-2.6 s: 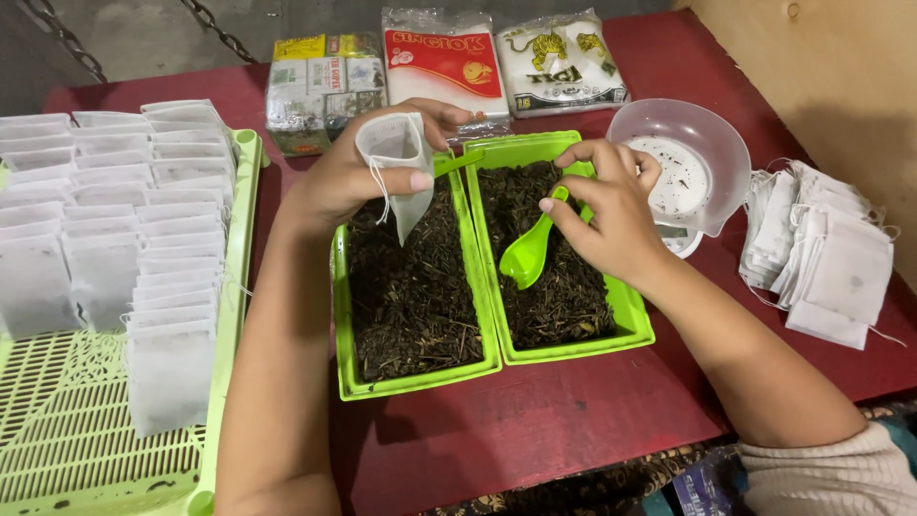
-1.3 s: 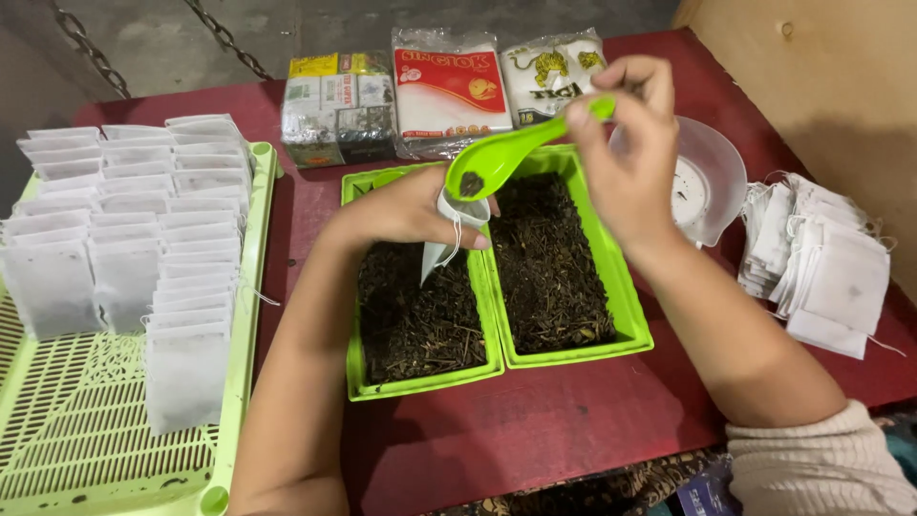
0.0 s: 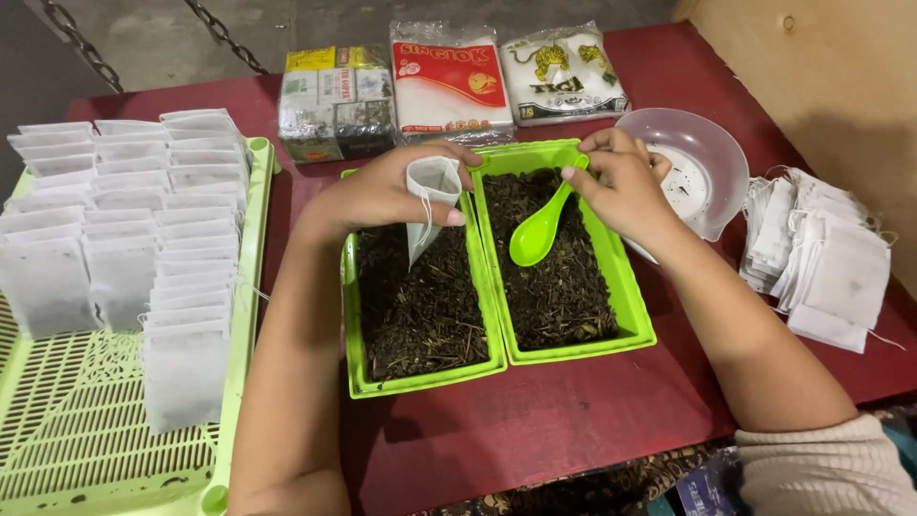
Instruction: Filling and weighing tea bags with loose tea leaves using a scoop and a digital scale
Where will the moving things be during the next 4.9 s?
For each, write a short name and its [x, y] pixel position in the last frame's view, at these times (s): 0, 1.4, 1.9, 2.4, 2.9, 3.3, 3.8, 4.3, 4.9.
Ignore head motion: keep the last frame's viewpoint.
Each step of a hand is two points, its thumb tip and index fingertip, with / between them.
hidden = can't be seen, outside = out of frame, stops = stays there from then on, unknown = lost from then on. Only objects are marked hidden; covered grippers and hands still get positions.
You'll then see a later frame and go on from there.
white drawstring tea bag: [430, 204] [478, 214] [521, 175] [524, 176] [533, 170] [536, 182] [530, 180] [514, 192] [514, 176]
green plastic spoon: [546, 219] [588, 156] stops
left hand: [458, 229]/[473, 187] [521, 232]/[486, 173] [528, 235]/[499, 141] [505, 207]/[509, 185] [519, 231]/[514, 188] [510, 228]/[503, 201] [514, 229]/[510, 201] [507, 225]/[512, 200] [505, 220]/[513, 196]
right hand: [566, 175]/[578, 181] [475, 271]/[487, 219] [535, 198]/[523, 198] [523, 224]/[518, 203] [519, 226]/[510, 195] [518, 227]/[514, 187] [518, 224]/[512, 198] [517, 224]/[512, 209] [521, 215]/[521, 209]

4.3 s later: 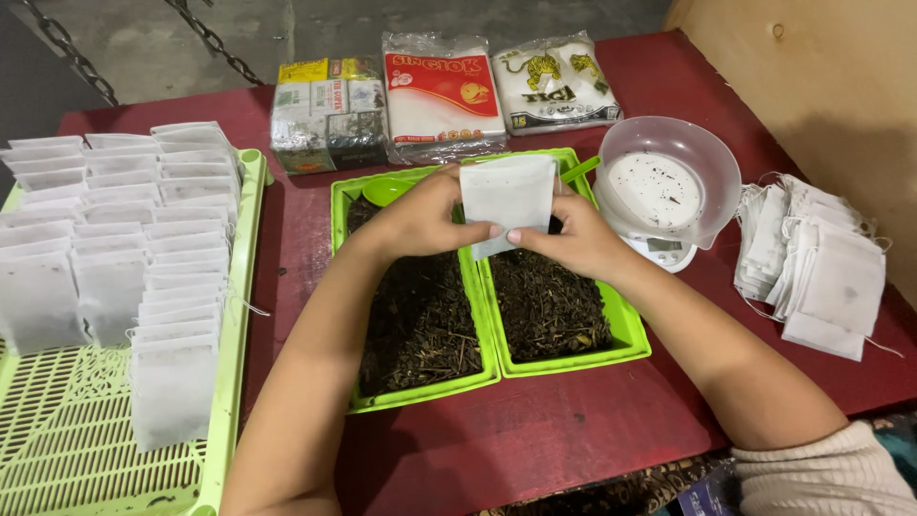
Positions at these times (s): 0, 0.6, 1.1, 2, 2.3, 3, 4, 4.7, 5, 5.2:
white drawstring tea bag: [507, 204] [507, 188] [504, 186] [509, 184] [504, 184] [502, 183] [523, 178] [536, 167] [535, 168] [536, 179]
left hand: [500, 237]/[505, 212] [498, 232]/[506, 208] [493, 239]/[502, 212] [495, 231]/[499, 214] [497, 231]/[503, 209] [494, 233]/[501, 211] [499, 235]/[495, 207] [493, 208]/[479, 200] stops
right hand: [511, 235]/[505, 220] [515, 226]/[514, 221] [507, 235]/[510, 218] [508, 232]/[510, 216] [511, 233]/[512, 218] [514, 228]/[514, 214] [511, 235]/[501, 212] [511, 231]/[503, 204] [511, 231]/[503, 201] [515, 227]/[508, 196]

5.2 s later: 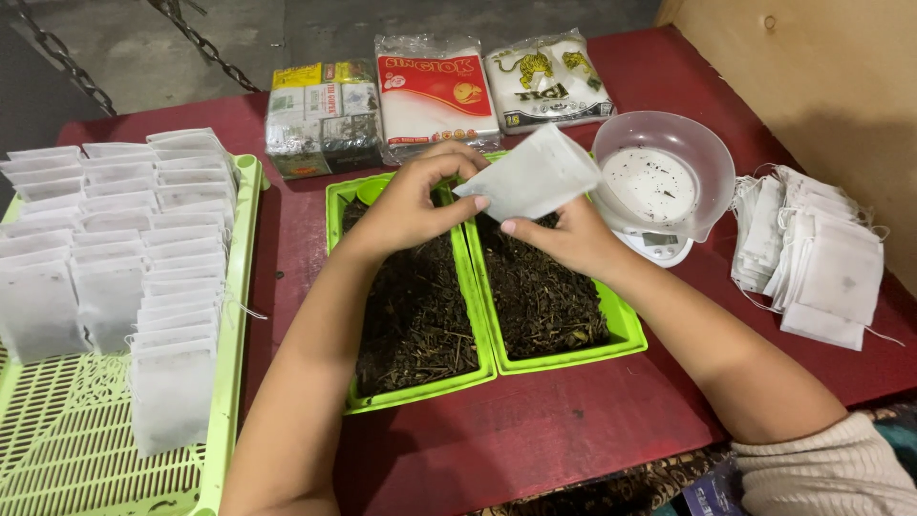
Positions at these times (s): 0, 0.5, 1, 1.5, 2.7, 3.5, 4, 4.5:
white drawstring tea bag: [527, 176] [523, 181] [518, 191] [519, 187] [551, 147] [539, 162] [504, 186] [642, 101]
left hand: [485, 203]/[475, 192] [486, 228]/[482, 205] [490, 227]/[477, 210] [489, 237]/[484, 214] [387, 134]/[375, 148] [392, 137]/[378, 149] [496, 240]/[487, 205] [451, 211]/[451, 191]
right hand: [508, 225]/[501, 194] [514, 225]/[507, 192] [507, 228]/[501, 196] [502, 238]/[501, 205] [526, 203]/[526, 166] [523, 216]/[518, 184] [507, 240]/[501, 217] [653, 134]/[659, 131]

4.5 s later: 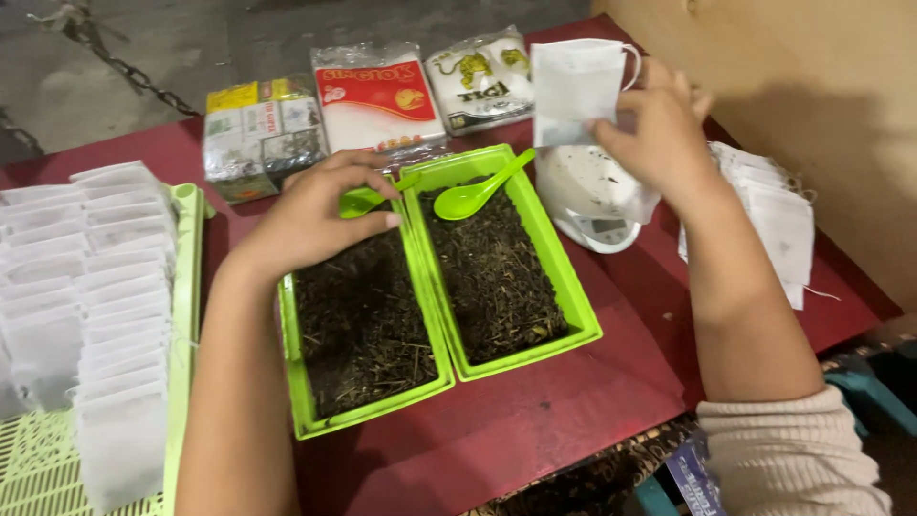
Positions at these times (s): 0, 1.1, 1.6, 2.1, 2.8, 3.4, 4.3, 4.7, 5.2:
white drawstring tea bag: [576, 93] [604, 146] [604, 146] [605, 147] [604, 146] [602, 156] [601, 174] [602, 150] [433, 218]
left hand: [397, 221]/[395, 201] [383, 222]/[382, 201] [385, 221]/[384, 200] [385, 224]/[385, 202] [385, 226]/[386, 203] [385, 228]/[386, 204] [386, 227]/[387, 204] [385, 229]/[386, 203] [444, 251]/[452, 202]
right hand: [588, 125]/[595, 121] [656, 93]/[677, 109] [651, 97]/[654, 101] [647, 110]/[641, 103] [630, 126]/[626, 102] [619, 143]/[615, 122] [612, 156]/[615, 148] [630, 115]/[629, 114] [458, 176]/[468, 166]

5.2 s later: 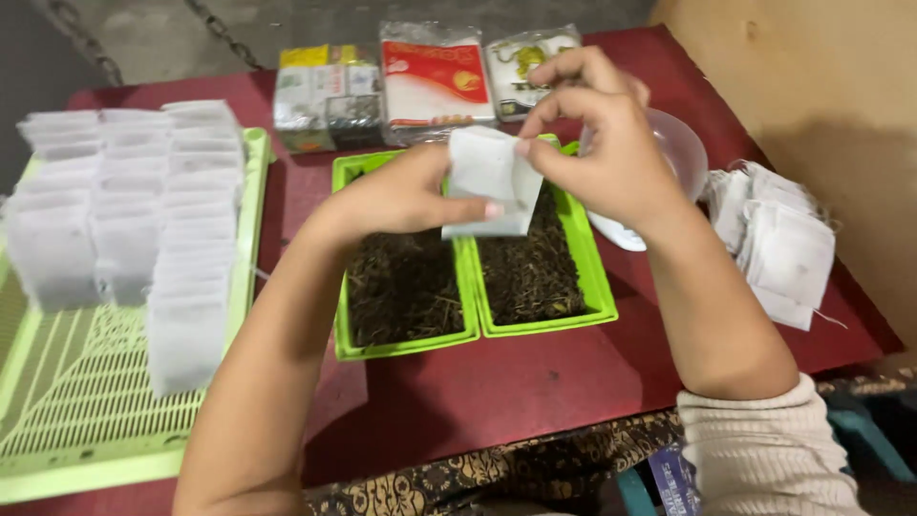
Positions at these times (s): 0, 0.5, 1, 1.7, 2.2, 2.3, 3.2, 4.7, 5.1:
white drawstring tea bag: [491, 182] [293, 242] [127, 366] [184, 371] [175, 373] stops
white drawstring tea bag: [792, 259] [792, 259] hidden hidden hidden hidden [792, 260] [423, 212] [414, 224]
left hand: [496, 213]/[508, 173] [294, 266]/[299, 243] [128, 394]/[147, 367] [145, 373]/[138, 363] [167, 343]/[121, 295] [203, 329]/[162, 272] [552, 291]/[538, 225] [420, 203]/[414, 191] [430, 214]/[421, 201]
right hand: [520, 149]/[531, 140] [321, 271]/[319, 239] [175, 352]/[194, 344] [217, 329]/[236, 323] [237, 329]/[231, 302] [276, 315]/[263, 282] [772, 233]/[787, 243] [452, 201]/[441, 181] [447, 213]/[448, 203]

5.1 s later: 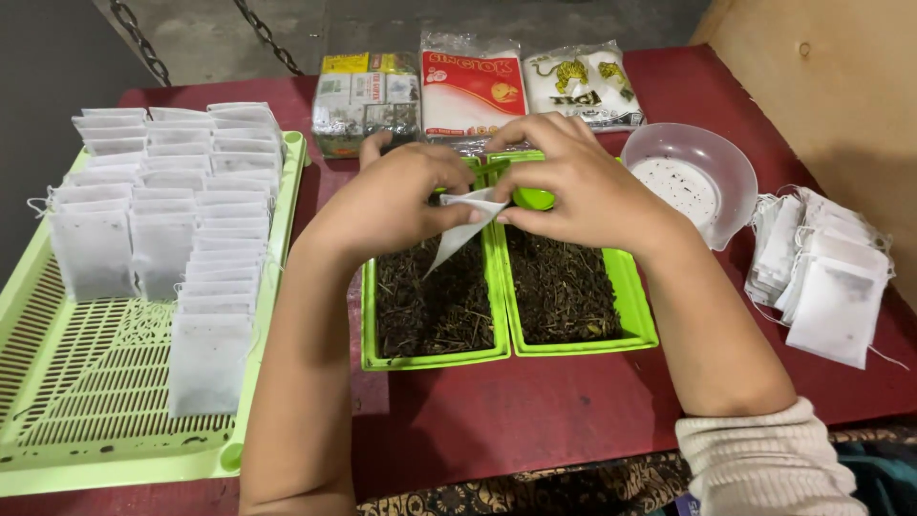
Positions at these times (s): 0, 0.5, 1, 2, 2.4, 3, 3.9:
white drawstring tea bag: [464, 229] [478, 232] [487, 236] [490, 227] [488, 226] [500, 151] [486, 187]
left hand: [478, 220]/[469, 206] [477, 195]/[482, 192] [490, 192]/[490, 193] [486, 218]/[483, 207] [494, 181]/[493, 175] [511, 242]/[485, 102] [505, 237]/[505, 149]
right hand: [499, 220]/[500, 210] [506, 207]/[515, 199] [514, 217]/[518, 213] [516, 216]/[505, 207] [524, 217]/[530, 211] [522, 167]/[535, 166] [499, 199]/[493, 172]

